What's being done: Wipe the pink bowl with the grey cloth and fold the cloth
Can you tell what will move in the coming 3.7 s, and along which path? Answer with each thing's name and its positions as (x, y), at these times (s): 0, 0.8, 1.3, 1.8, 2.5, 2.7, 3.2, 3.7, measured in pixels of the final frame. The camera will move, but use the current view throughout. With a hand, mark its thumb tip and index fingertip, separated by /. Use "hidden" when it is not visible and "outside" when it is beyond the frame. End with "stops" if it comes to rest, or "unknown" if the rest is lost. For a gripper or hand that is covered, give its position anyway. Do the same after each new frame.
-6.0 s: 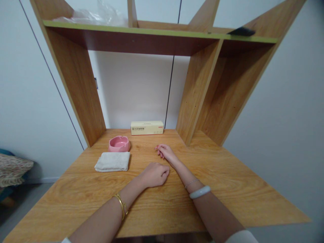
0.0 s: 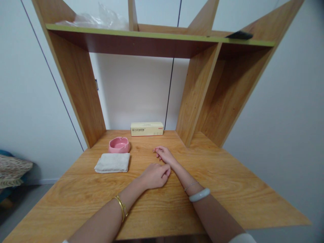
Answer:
pink bowl: (119, 145) (119, 145) (119, 145) (121, 148) (148, 151) (151, 150) stops
light grey cloth: (113, 163) (146, 154) (166, 149) (164, 150) (157, 147) (159, 152) stops
left hand: (165, 175)/(168, 178) (155, 164)/(160, 161) (112, 138)/(110, 135) (115, 145)/(115, 148) (145, 148)/(144, 142) (152, 149)/(148, 139) (153, 154)/(144, 142) (154, 155)/(145, 139)

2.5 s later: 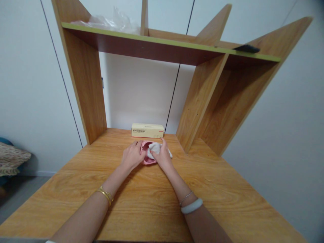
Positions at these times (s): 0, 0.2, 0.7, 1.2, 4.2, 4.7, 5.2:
pink bowl: (147, 153) (150, 153) (150, 149) stops
light grey cloth: (156, 150) (158, 155) (159, 153) (160, 154) (158, 156) stops
left hand: (144, 150)/(144, 144) (150, 152)/(148, 141) (151, 156)/(144, 143) stops
right hand: (152, 152)/(158, 141) (156, 154)/(155, 150) (157, 151)/(162, 143) (159, 149)/(162, 142) (158, 148)/(159, 141) (157, 149)/(164, 140) (157, 148)/(164, 138)

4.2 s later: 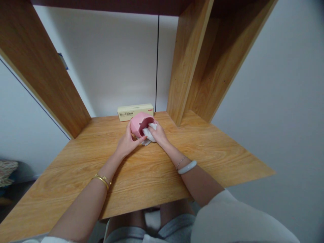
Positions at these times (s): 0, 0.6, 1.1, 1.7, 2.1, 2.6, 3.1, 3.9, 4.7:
pink bowl: (142, 126) (141, 131) (141, 129) (141, 126) (139, 127) (127, 128) (121, 126) (139, 128) (161, 125)
light grey cloth: (149, 134) (149, 136) (148, 135) (148, 135) (147, 135) (143, 136) (144, 140) (172, 153) (172, 153)
right hand: (149, 127)/(149, 120) (148, 128)/(154, 117) (148, 127)/(154, 116) (150, 126)/(154, 116) (148, 128)/(154, 117) (140, 132)/(148, 117) (150, 133)/(152, 129) (147, 126)/(146, 122) (172, 127)/(171, 130)

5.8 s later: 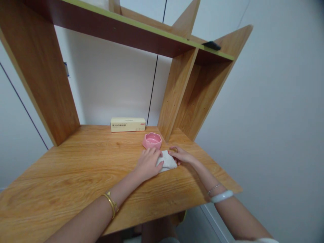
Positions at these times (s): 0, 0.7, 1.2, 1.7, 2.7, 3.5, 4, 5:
light grey cloth: (166, 161) (158, 156) stops
left hand: (161, 164)/(161, 158) (135, 151)/(138, 147) (121, 148)/(122, 145) stops
right hand: (168, 153)/(169, 150) (146, 146)/(141, 142) (124, 155)/(122, 148) (124, 158)/(121, 149) stops

